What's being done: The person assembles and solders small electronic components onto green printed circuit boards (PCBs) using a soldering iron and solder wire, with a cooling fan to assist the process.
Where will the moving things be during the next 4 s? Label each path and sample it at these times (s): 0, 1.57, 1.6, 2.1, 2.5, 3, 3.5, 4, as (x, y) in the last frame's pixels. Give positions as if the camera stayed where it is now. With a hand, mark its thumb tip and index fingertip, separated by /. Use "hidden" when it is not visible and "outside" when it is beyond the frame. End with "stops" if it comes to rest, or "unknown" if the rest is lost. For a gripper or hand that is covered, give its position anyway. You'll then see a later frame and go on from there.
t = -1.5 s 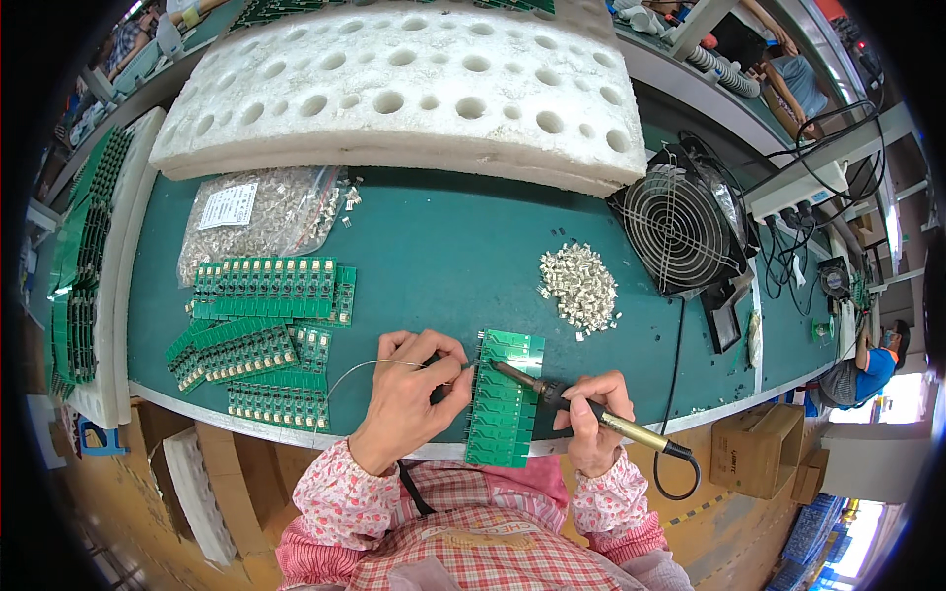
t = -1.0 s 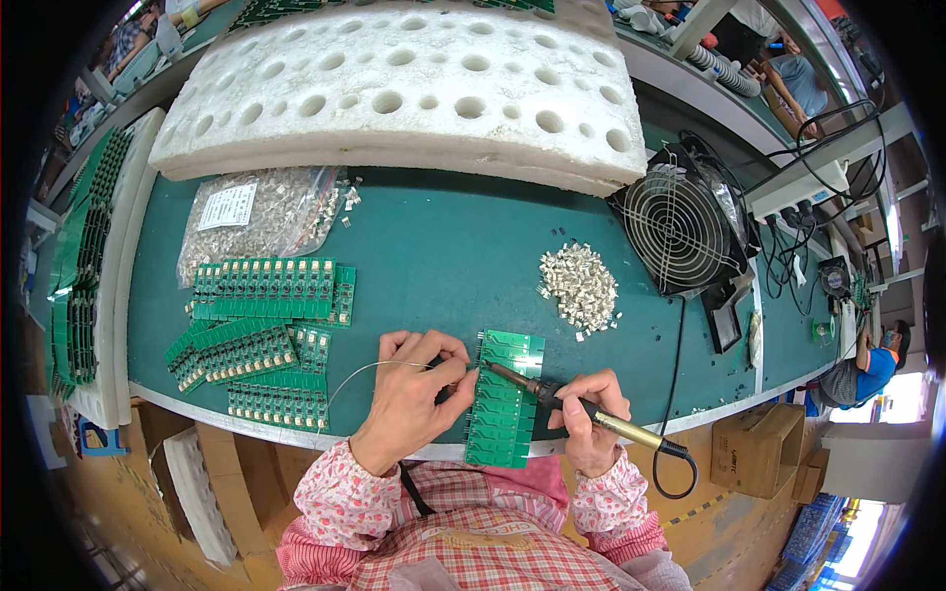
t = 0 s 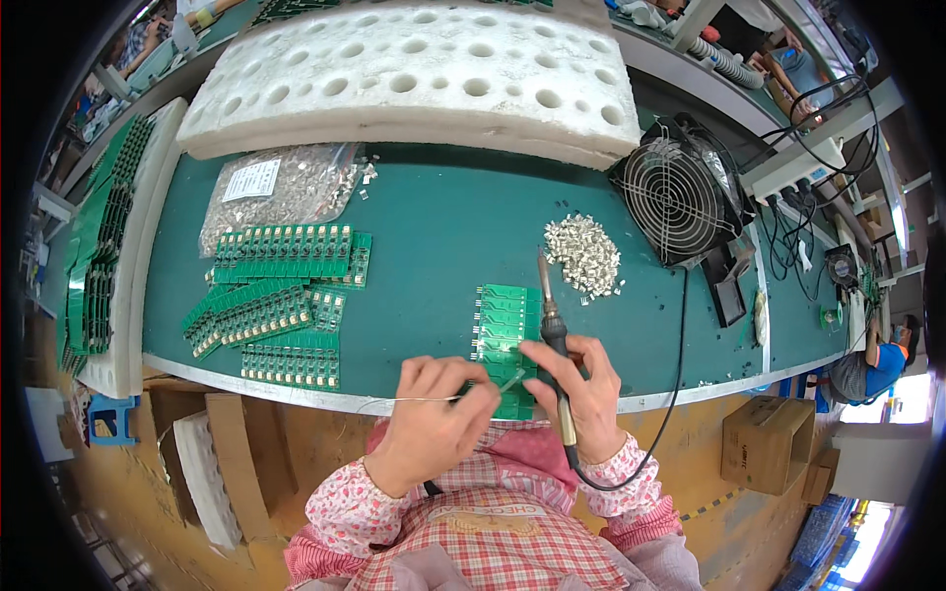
soldering iron: (559, 362) (577, 366) (577, 366) (576, 369) (576, 370) (576, 368) (575, 367) (595, 370)
solder wire: (436, 399) (397, 342) (397, 342) (400, 342) (401, 339) (403, 334) (404, 335) (400, 346)
left hand: (487, 400)/(486, 395) (455, 350)/(441, 359) (455, 350)/(441, 359) (458, 349)/(442, 357) (459, 348)/(444, 356) (461, 345)/(448, 353) (463, 344)/(449, 350) (452, 350)/(441, 357)
right hand: (524, 385)/(529, 354) (577, 354)/(573, 355) (576, 354)/(573, 355) (571, 359)/(571, 358) (571, 359)/(570, 357) (573, 356)/(569, 354) (570, 357)/(568, 355) (594, 360)/(587, 357)

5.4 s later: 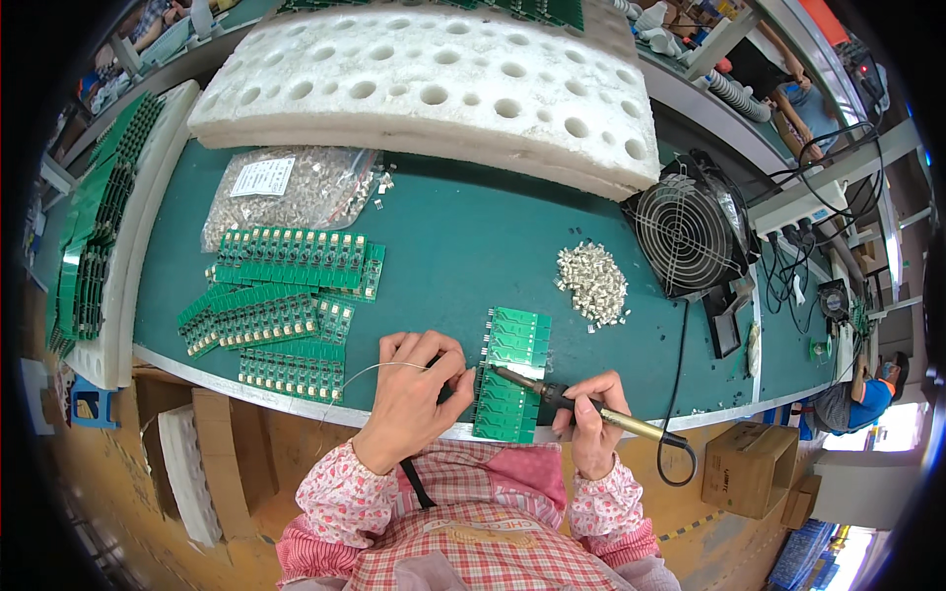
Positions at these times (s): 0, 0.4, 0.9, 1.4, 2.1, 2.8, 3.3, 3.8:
soldering iron: (579, 406) (579, 405) (580, 405) (588, 414) (554, 391) (587, 397) (582, 394) (578, 397)
solder wire: (411, 365) (413, 363) (415, 361) (425, 407) (399, 395) (398, 372) stops
left hand: (464, 376)/(455, 379) (469, 375)/(458, 381) (470, 372)/(459, 380) (477, 411)/(470, 410) (443, 399)/(440, 395) (457, 374)/(447, 382) stops
right hand: (581, 395)/(573, 392) (579, 393)/(573, 389) (577, 393)/(570, 389) (569, 415)/(569, 405) (509, 425)/(529, 378) (585, 381)/(584, 383) (579, 377)/(578, 382) (572, 386)/(576, 388)

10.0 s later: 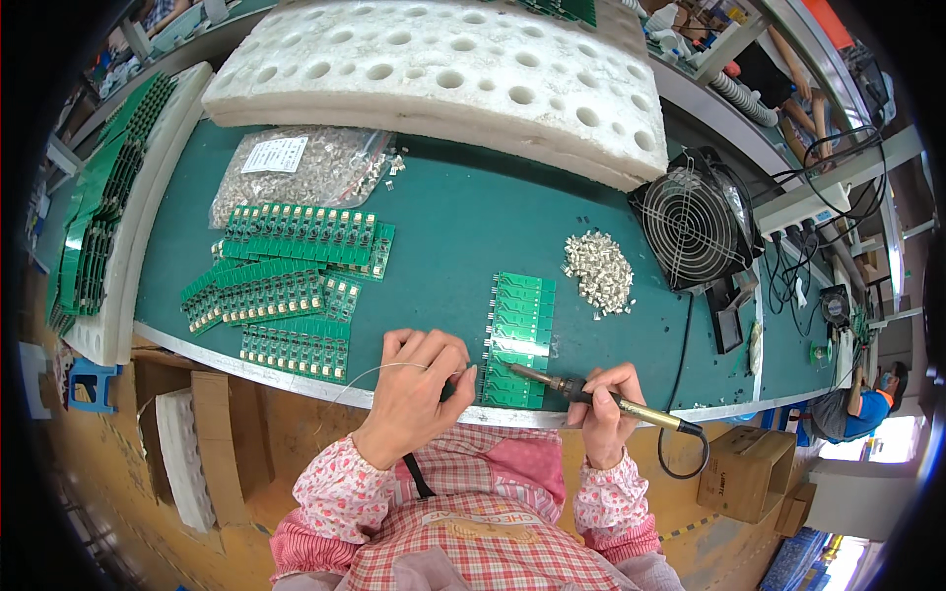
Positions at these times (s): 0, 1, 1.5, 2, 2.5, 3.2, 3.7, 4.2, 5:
soldering iron: (599, 399) (582, 405) (584, 403) (582, 404) (593, 400) (586, 412) stops
left hand: (466, 372)/(455, 376) (469, 378)/(459, 381) (472, 375)/(460, 380) (473, 374)/(464, 377) (455, 380)/(448, 385) (463, 391)/(459, 392) (465, 390)/(461, 392) unknown
right hand: (599, 387)/(594, 387) (578, 393)/(577, 395) (581, 390)/(578, 390) (577, 393)/(576, 392) (591, 391)/(586, 390) (583, 399)/(580, 400) (580, 400)/(578, 401) stops

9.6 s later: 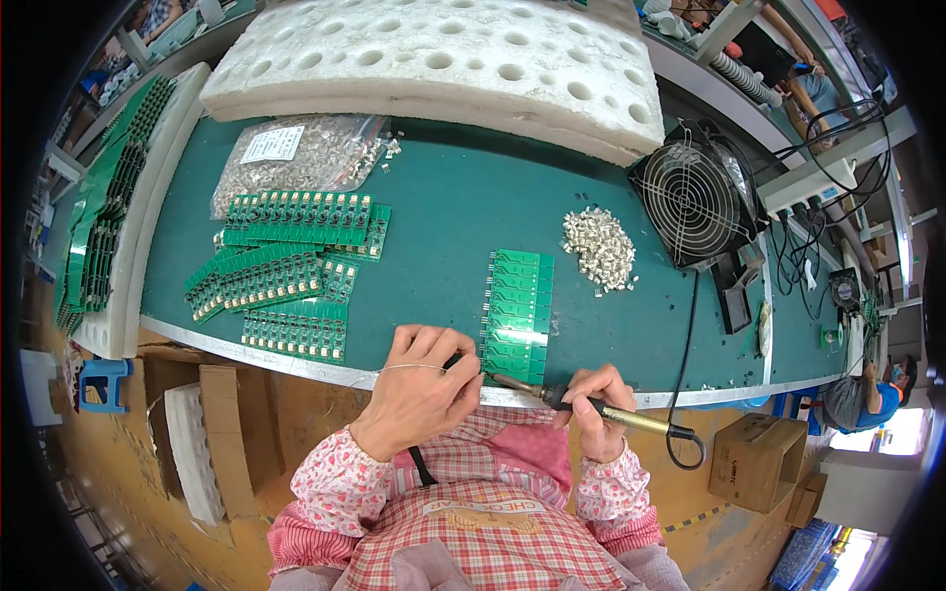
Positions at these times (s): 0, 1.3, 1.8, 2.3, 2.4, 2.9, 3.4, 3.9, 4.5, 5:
green circuit board panel: (517, 319) (508, 312) (528, 281) (508, 324) (507, 326) (507, 328) (510, 326) (512, 332) (507, 334) outside
soldering iron: (582, 405) (579, 325) (600, 318) (633, 332) (628, 334) (618, 340) (618, 336) (619, 343) (609, 339) (614, 348)
solder wire: (420, 365) (430, 380) (385, 338) (390, 312) (392, 314) (393, 308) (395, 304) (394, 313) (393, 305) hidden
left hand: (471, 378)/(468, 374) (432, 399)/(426, 419) (430, 363)/(441, 363) (432, 336)/(430, 330) (432, 333)/(428, 329) (434, 331)/(427, 331) (437, 331)/(430, 331) (440, 339)/(435, 337) (433, 340)/(429, 341) (471, 8)/(463, 16)
right hand: (574, 396)/(574, 397) (536, 338)/(564, 296) (544, 309)/(596, 272) (586, 331)/(629, 300) (582, 337)/(623, 306) (578, 341)/(613, 316) (581, 340)/(612, 313) (578, 345)/(613, 320) (577, 339)/(605, 318) (591, 339)/(605, 323)

